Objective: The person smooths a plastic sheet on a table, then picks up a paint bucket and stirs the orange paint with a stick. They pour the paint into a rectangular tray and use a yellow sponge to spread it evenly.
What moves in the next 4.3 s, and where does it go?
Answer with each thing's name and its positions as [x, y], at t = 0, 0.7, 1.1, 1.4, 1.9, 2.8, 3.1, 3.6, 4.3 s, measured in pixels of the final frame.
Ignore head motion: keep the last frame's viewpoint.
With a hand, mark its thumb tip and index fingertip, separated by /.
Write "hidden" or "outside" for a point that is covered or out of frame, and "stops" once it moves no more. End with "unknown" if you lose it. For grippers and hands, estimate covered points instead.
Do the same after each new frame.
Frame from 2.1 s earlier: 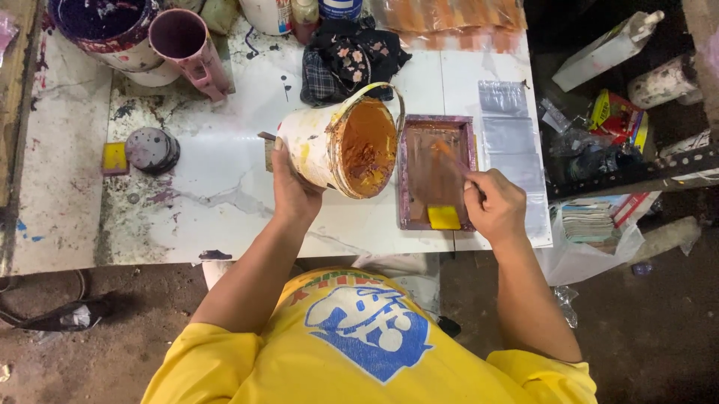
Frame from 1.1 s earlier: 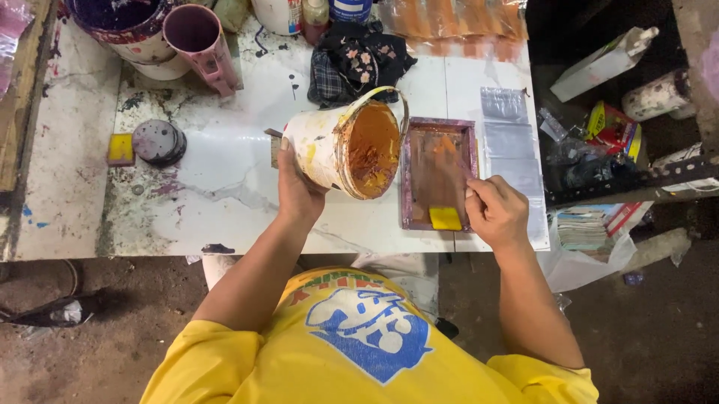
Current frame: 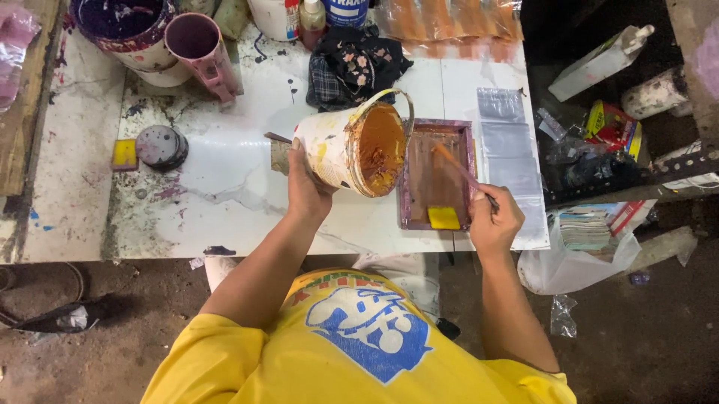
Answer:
white bucket of orange paint: [352, 149] [366, 144] [374, 147] [344, 142] [338, 137] [266, 62] [265, 69] stops
paint stirring stick: [464, 174] [489, 165] [431, 178] [381, 181] [378, 176] [290, 75] [293, 60] stops
left hand: [293, 136]/[322, 140] [307, 132]/[338, 137] [312, 134]/[341, 137] [281, 127]/[322, 126] [261, 129]/[291, 126] [258, 108]/[247, 90] [280, 120]/[263, 119] [309, 141]/[307, 131] [421, 211]/[411, 181]
right hand: [482, 192]/[476, 190] [523, 197]/[523, 193] [477, 197]/[477, 189] [435, 186]/[435, 158] [365, 181]/[363, 185] [302, 98]/[304, 82] [345, 89]/[350, 72] [372, 94]/[382, 94] [444, 228]/[442, 220]

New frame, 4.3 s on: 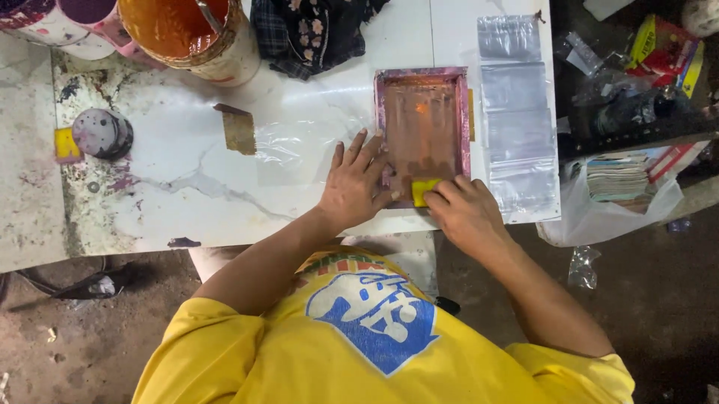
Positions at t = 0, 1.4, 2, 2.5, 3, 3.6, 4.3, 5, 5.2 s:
yellow sponge squeegee: [426, 192] [425, 194] [436, 91] [426, 96] [423, 103] [438, 94] [426, 93] [419, 87] [418, 91]
left hand: [399, 192]/[387, 156] [394, 207]/[389, 146] [393, 209]/[387, 146] [393, 210]/[385, 147] [395, 207]/[386, 146] [395, 208]/[387, 145] [403, 204]/[387, 135] [421, 202]/[390, 131] [420, 202]/[391, 129]
right hand: [430, 207]/[427, 199] [435, 187]/[440, 194] [443, 102]/[446, 93] [433, 103]/[437, 99] [427, 104]/[429, 103] [442, 103]/[445, 95] [437, 99]/[437, 100] [439, 86]/[438, 99] [437, 89]/[434, 103]

